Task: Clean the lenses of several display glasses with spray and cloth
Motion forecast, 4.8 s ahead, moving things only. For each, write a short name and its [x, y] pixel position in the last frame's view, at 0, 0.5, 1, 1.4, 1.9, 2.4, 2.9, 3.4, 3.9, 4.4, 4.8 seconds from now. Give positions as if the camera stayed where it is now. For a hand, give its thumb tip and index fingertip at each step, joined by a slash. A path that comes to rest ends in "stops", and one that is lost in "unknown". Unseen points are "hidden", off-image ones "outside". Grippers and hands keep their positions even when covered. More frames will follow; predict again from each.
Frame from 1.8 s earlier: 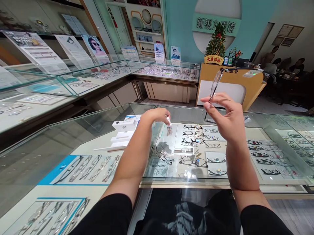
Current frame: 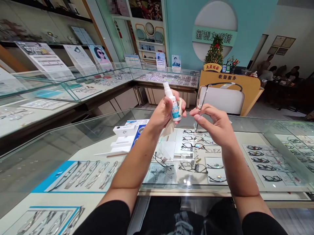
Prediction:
thin metal-framed glasses: [200, 108] [204, 105] [198, 109] [192, 111] [191, 112] [200, 104] stops
small white spray bottle: [172, 102] [176, 105] [175, 106] [179, 106] [176, 106] [183, 113] [181, 104] [175, 112] [170, 123] stops
beige cleaning cloth: [170, 124] [174, 123] [176, 122] hidden hidden hidden [173, 124] hidden hidden hidden [153, 123]
left hand: [173, 94]/[178, 100] [183, 97]/[178, 107] [166, 79]/[179, 111] [182, 97]/[181, 112] [182, 97]/[179, 113] [194, 108]/[183, 119] [184, 103]/[179, 112] [176, 114]/[172, 115] [169, 128]/[168, 125] [169, 130]/[168, 125] [157, 121]/[162, 113]
right hand: [192, 116]/[194, 120] [196, 112]/[197, 115] [191, 114]/[193, 119] [190, 117]/[189, 122] [189, 119]/[186, 123] [198, 102]/[195, 106] [199, 101]/[195, 105] [201, 100]/[197, 103] stops

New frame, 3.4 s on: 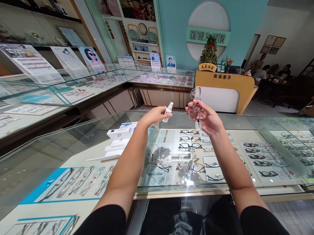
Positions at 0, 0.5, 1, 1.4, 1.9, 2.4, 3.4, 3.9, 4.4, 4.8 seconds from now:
thin metal-framed glasses: [195, 104] [195, 104] [195, 104] [196, 103] [196, 103] [198, 101] [209, 103] [213, 102] [205, 101] [197, 104]
small white spray bottle: [168, 112] [165, 124] stops
beige cleaning cloth: hidden hidden hidden [149, 125] [170, 111] [186, 116] [194, 112] [197, 108] [176, 111] [188, 123]
left hand: [172, 115]/[168, 116] [165, 129]/[165, 126] [166, 131]/[165, 126] [152, 122]/[158, 115] [168, 101]/[169, 97] [184, 107]/[188, 104] [190, 115]/[190, 103] [193, 108]/[191, 113] [176, 96]/[175, 103] [184, 110]/[182, 116]
right hand: [196, 100]/[192, 102] [195, 100]/[192, 103] [195, 100]/[191, 104] [196, 99]/[193, 102] [195, 101]/[193, 106] [196, 102]/[192, 107] [211, 94]/[209, 95] [216, 92]/[211, 93] [203, 97]/[200, 100] [193, 101]/[190, 105]

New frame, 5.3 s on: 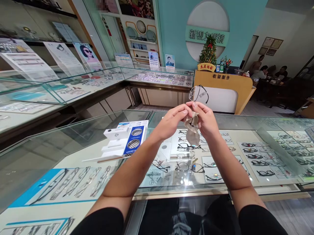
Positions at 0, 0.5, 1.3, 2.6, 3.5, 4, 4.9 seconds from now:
thin metal-framed glasses: [197, 102] [200, 99] [198, 99] [196, 99] [196, 97] [196, 101] [185, 113]
beige cleaning cloth: [192, 129] [191, 127] [191, 125] [192, 122] [192, 120] [187, 121] [175, 117]
left hand: [192, 110]/[189, 118] [197, 110]/[192, 116] [200, 116]/[196, 116] [197, 114]/[194, 119] [201, 118]/[198, 114] [188, 104]/[191, 115] [169, 91]/[179, 94]
right hand: [191, 102]/[186, 107] [196, 99]/[189, 102] [196, 100]/[188, 104] [197, 99]/[186, 104] [195, 101]/[189, 102] [195, 101]/[190, 105] [180, 114]/[177, 118]

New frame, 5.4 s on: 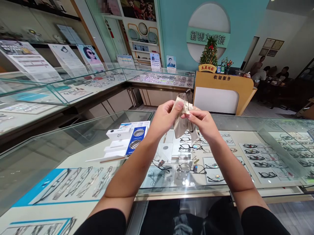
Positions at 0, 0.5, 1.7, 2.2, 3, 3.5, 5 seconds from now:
thin metal-framed glasses: [187, 111] [188, 113] [190, 116] [191, 114] [192, 110] [188, 115] [189, 100]
beige cleaning cloth: [183, 117] [180, 116] [184, 121] [179, 119] [194, 127] [193, 119] [220, 111]
left hand: [186, 101]/[183, 108] [191, 110]/[184, 105] [191, 112]/[183, 111] [175, 94]/[178, 107] [185, 114]/[183, 106] [188, 124]/[184, 98] [177, 107]/[164, 88]
right hand: [185, 114]/[180, 119] [183, 118]/[180, 123] [188, 118]/[188, 126] [189, 116]/[186, 125] [194, 111]/[192, 121] [202, 105]/[193, 115] [200, 107]/[210, 99]

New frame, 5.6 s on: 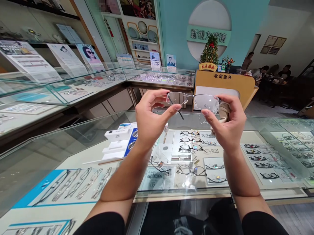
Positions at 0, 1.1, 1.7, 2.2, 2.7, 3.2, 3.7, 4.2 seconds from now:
beige cleaning cloth: [222, 114] [214, 116] [219, 114] [216, 115] [218, 111] [216, 112] [218, 111] [217, 123]
left hand: [181, 106]/[169, 93] [186, 108]/[166, 93] [183, 105]/[171, 94] [187, 110]/[168, 97] [183, 107]/[166, 87] [183, 106]/[163, 88] [183, 106]/[160, 87] [185, 109]/[160, 90]
right hand: [201, 108]/[213, 98] [199, 109]/[202, 99] [201, 106]/[210, 96] [203, 107]/[205, 97] [200, 107]/[209, 94] [199, 107]/[208, 95] [208, 104]/[213, 87] [219, 97]/[209, 93]

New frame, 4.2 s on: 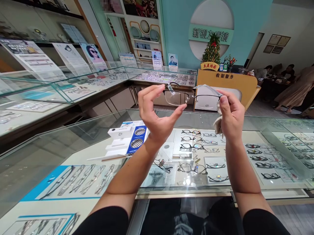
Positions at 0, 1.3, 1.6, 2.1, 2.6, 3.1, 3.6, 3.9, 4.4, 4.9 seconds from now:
thin metal-framed glasses: [191, 98] [203, 106] [208, 112] [211, 114] [201, 149] [193, 157] stops
beige cleaning cloth: [219, 121] [217, 128] [217, 128] [224, 125] hidden hidden hidden hidden hidden hidden
black-framed glasses: [192, 146] [192, 146] [192, 146] [192, 146] [192, 146] [192, 146] [192, 146] [189, 147] [192, 129] [186, 103]
left hand: [187, 107]/[163, 88] [184, 104]/[186, 97] [195, 108]/[199, 111] [181, 98]/[183, 100] [177, 100]/[167, 101] [189, 110]/[179, 110] [188, 109]/[179, 110] [187, 111]/[179, 112] [169, 106]/[163, 109] [182, 101]/[176, 111]
right hand: [221, 96]/[211, 92] [204, 112]/[200, 97] [199, 119]/[197, 111] [203, 119]/[206, 118] [200, 151]/[201, 151] [194, 159]/[194, 159] [196, 152]/[195, 156] [195, 146]/[194, 146] [198, 134]/[196, 134] [193, 109]/[190, 109]

